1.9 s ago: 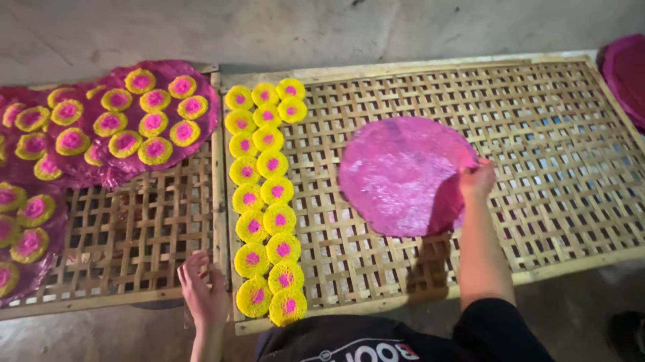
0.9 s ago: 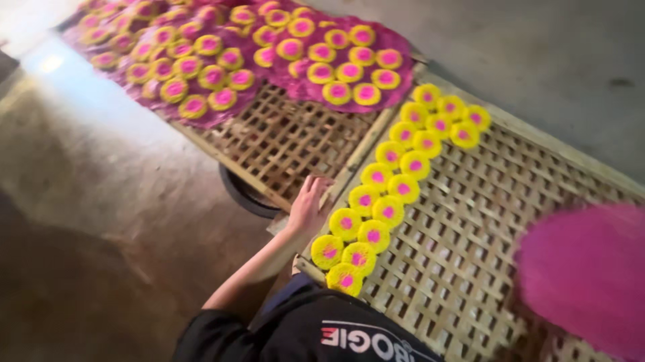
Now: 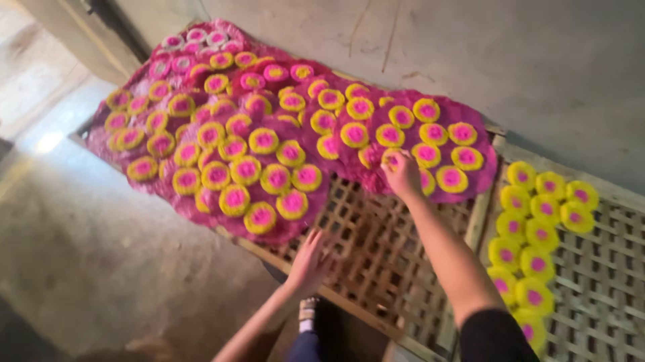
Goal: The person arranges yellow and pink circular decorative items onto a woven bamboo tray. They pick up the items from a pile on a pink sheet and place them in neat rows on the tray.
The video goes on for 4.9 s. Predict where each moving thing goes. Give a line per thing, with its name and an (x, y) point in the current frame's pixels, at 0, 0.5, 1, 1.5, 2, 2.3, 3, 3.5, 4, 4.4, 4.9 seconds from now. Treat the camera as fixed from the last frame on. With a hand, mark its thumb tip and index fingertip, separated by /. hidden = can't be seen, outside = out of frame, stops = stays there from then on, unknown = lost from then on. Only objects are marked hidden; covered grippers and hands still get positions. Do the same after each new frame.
round pink plastic sheet: (431, 147) (431, 147) (375, 137) (382, 147) (349, 131) (349, 124) (361, 197) (496, 295) outside stops
yellow disc with pink center: (401, 117) (401, 117) (346, 104) (352, 110) (327, 91) (327, 86) (357, 159) (505, 259) outside outside outside
yellow disc with pink center: (390, 136) (373, 134) (359, 133) (347, 132) (316, 113) (317, 108) (331, 163) (473, 251) outside stops
yellow disc with pink center: (394, 159) (366, 159) (344, 159) (357, 162) (320, 142) (318, 136) (331, 178) (460, 276) outside stops
yellow disc with pink center: (433, 134) (433, 134) (380, 125) (388, 133) (362, 118) (361, 113) (361, 181) (505, 270) outside stops
yellow disc with pink center: (425, 155) (425, 155) (371, 144) (378, 153) (347, 136) (345, 131) (357, 207) (502, 305) outside stops
yellow disc with pink center: (423, 182) (423, 182) (369, 168) (375, 180) (336, 161) (334, 156) (332, 212) (500, 334) outside stops
yellow disc with pink center: (451, 179) (451, 179) (396, 164) (405, 173) (366, 161) (364, 156) (356, 239) outside outside stops
yellow disc with pink center: (426, 110) (426, 110) (373, 101) (380, 108) (358, 95) (358, 91) (393, 171) (541, 262) outside stops
yellow disc with pink center: (463, 134) (463, 134) (406, 122) (414, 129) (389, 119) (387, 115) (399, 190) (564, 275) outside stops
yellow disc with pink center: (467, 158) (467, 158) (410, 144) (421, 152) (387, 143) (385, 139) (383, 220) (551, 317) outside stops
left hand: (328, 255)/(327, 242) (248, 241)/(252, 232) (312, 131)/(309, 125) (338, 118)/(336, 124) (298, 107)/(299, 104) (300, 98)/(300, 100) (320, 173)/(323, 158) (480, 256)/(488, 242) outside outside outside
right hand: (385, 166)/(390, 159) (374, 118)/(375, 124) (332, 116)/(343, 111) (409, 161)/(428, 165) (377, 155)/(392, 149) (380, 145)/(390, 150) (417, 213)/(427, 207) outside outside outside outside

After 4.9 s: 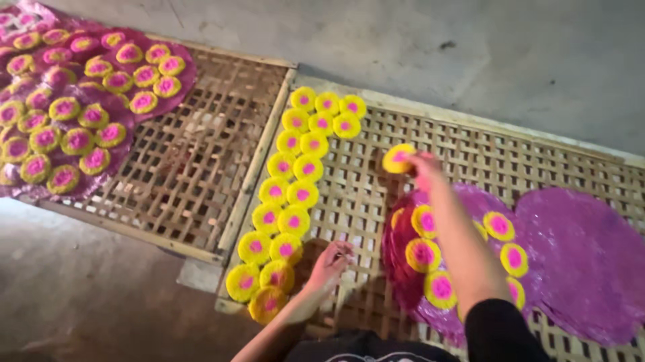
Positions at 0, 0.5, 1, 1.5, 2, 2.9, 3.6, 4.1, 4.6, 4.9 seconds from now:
yellow disc with pink center: (400, 158) (348, 140) (342, 135) stops
yellow disc with pink center: (426, 221) (426, 221) (426, 224) (436, 199) (337, 163) (336, 155) stops
yellow disc with pink center: (422, 254) (422, 254) (422, 254) (424, 265) (319, 207) (332, 187) (332, 176) stops
yellow disc with pink center: (470, 242) (470, 242) (470, 242) (470, 242) (470, 242) (470, 242) (465, 227) (353, 216) (326, 202) (324, 201)
yellow disc with pink center: (467, 272) (467, 272) (467, 272) (467, 272) (467, 272) (467, 272) (467, 272) (467, 272) (467, 272) (471, 259)
left hand: (348, 257)/(350, 248) (351, 242)/(353, 233) (392, 247)/(396, 236) (418, 259)/(414, 246) (319, 206)/(311, 200) (321, 187)/(319, 179) (343, 212)/(344, 197) (345, 215)/(344, 209) (315, 206)/(311, 192) (354, 230)/(359, 223)
right hand: (405, 152)/(406, 151) (351, 142)/(357, 135) (408, 199)/(407, 189) (436, 198)/(437, 192) (339, 165)/(342, 154) (336, 187)/(340, 176) (454, 232)/(463, 224) (370, 210)/(366, 204) (338, 204)/(341, 191) (425, 241)/(430, 229)

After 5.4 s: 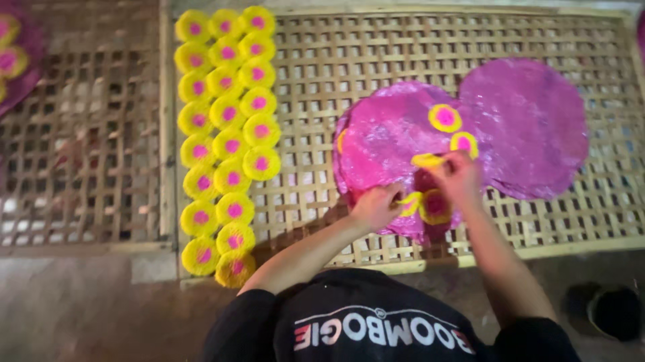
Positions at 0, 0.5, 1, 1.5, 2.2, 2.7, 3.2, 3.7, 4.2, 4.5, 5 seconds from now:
yellow disc with pink center: (261, 163) (261, 163) (261, 163) (276, 167) (283, 183) stops
yellow disc with pink center: (428, 161) (305, 191) (285, 198) (285, 213) stops
yellow disc with pink center: (409, 203) (247, 215) (243, 218) (245, 218) (288, 227) (278, 235) (282, 234) stops
yellow disc with pink center: (435, 206) (435, 206) (435, 206) (435, 206) (435, 206) (435, 206) (435, 206) (435, 206) (398, 222) (285, 252) (264, 270)
left hand: (404, 205)/(398, 196) (256, 221)/(248, 217) (247, 224)/(237, 221) (249, 223)/(241, 220) (248, 206)/(242, 199) (262, 215)/(256, 207) (271, 232)/(267, 227) (271, 223)/(270, 214) (335, 233)/(345, 229) (285, 245)/(293, 232) (267, 269)/(259, 254)
right hand: (445, 165)/(447, 158) (313, 187)/(309, 174) (288, 184)/(289, 170) (286, 163)/(294, 152) (292, 221)/(284, 210) (283, 228)/(277, 208) (291, 228)/(292, 216) (370, 200)/(372, 186) (409, 232)/(409, 220) (314, 252)/(310, 236) (286, 264)/(286, 246)

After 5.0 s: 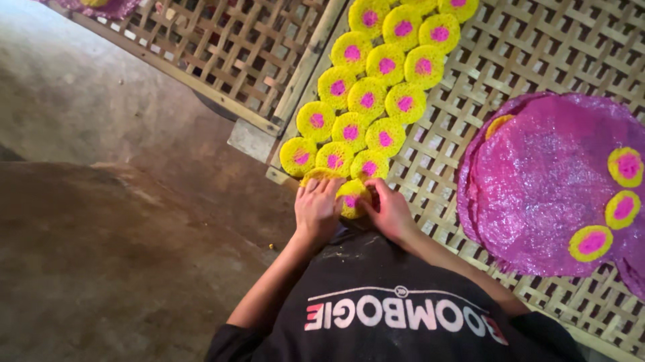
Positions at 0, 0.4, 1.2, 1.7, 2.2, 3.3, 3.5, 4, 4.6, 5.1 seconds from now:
yellow disc with pink center: (352, 199) (368, 201) stops
yellow disc with pink center: (627, 166) (627, 166) (592, 31) outside outside outside stops
yellow disc with pink center: (623, 209) (623, 209) (623, 209) (623, 209) (623, 209) outside outside outside outside outside
yellow disc with pink center: (591, 242) (591, 242) (591, 242) (591, 242) (591, 242) (601, 243) (608, 253) (465, 127) (463, 100) (497, 23)
left hand: (344, 198)/(343, 181) (384, 181)/(389, 165) (473, 195)/(487, 179) (427, 165)/(435, 148) (422, 171)/(431, 155) (589, 241)/(598, 229) (595, 237)/(600, 226) (456, 132)/(453, 121) (452, 102)/(451, 92) (481, 84)/(484, 57)
right hand: (359, 202)/(367, 185) (502, 166)/(515, 159) (604, 36)/(610, 24) outside outside outside outside outside outside (501, 19)/(499, 6)

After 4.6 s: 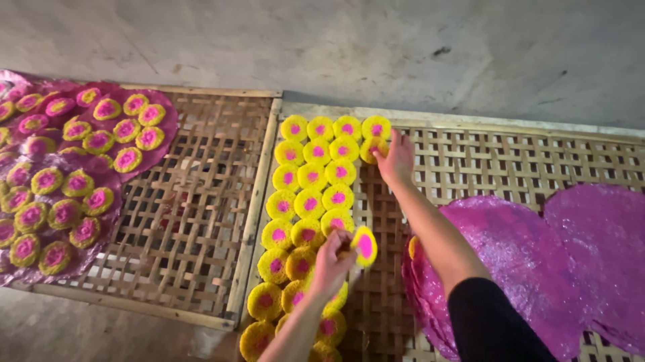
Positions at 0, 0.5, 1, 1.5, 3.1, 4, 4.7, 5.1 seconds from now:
yellow disc with pink center: (364, 246) (374, 179) (366, 173) stops
yellow disc with pink center: hidden hidden hidden hidden (475, 237) (369, 201) (363, 202) (363, 202)
yellow disc with pink center: hidden hidden hidden hidden (491, 225) (491, 225) (482, 231) (479, 209)
left hand: (358, 249)/(354, 241) (372, 232)/(365, 213) (351, 245)/(348, 229) (344, 250)/(340, 234) (420, 291)/(403, 259) (362, 201)/(358, 195) (359, 231)/(358, 216) (401, 251)/(402, 237)
right hand: (374, 152)/(390, 138) (377, 175)/(373, 166) (373, 163)/(373, 148) (372, 144)/(368, 138) (566, 259)/(564, 247) (377, 198)/(378, 191) (466, 236)/(474, 227) (493, 211)/(489, 207)

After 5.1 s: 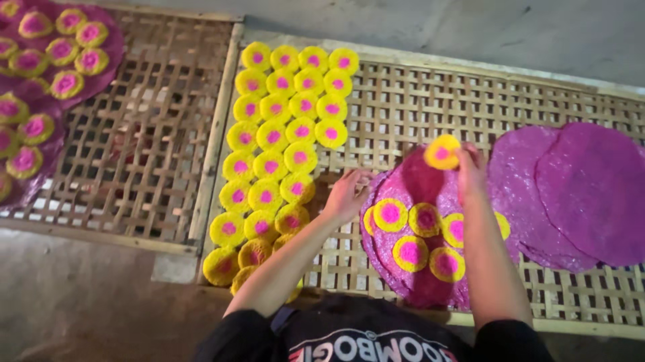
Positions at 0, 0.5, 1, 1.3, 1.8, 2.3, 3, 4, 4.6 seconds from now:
yellow disc with pink center: (442, 152) (331, 157) (327, 164) stops
yellow disc with pink center: (390, 214) (388, 211) (386, 207) (386, 196) (326, 188) (327, 194) stops
yellow disc with pink center: (424, 219) (424, 219) (424, 219) (424, 219) (424, 219) (426, 216) (364, 199) (323, 211) hidden
yellow disc with pink center: (410, 252) (410, 252) (410, 252) (410, 252) (410, 252) (410, 252) (410, 252) (407, 248) (330, 243)
left hand: (368, 188)/(370, 175) (322, 161)/(319, 149) (343, 207)/(347, 195) (357, 214)/(359, 200) (319, 188)/(315, 175) (317, 189)/(313, 175) (314, 180)/(312, 172) (326, 230)/(326, 217) (314, 247)/(315, 237)
right hand: (455, 151)/(452, 148) (339, 159)/(347, 149) (388, 223)/(387, 205) (392, 199)/(392, 195) (335, 178)/(340, 167) (419, 226)/(425, 212) (374, 203)/(373, 193) (415, 267)/(412, 251) (337, 245)/(339, 234)

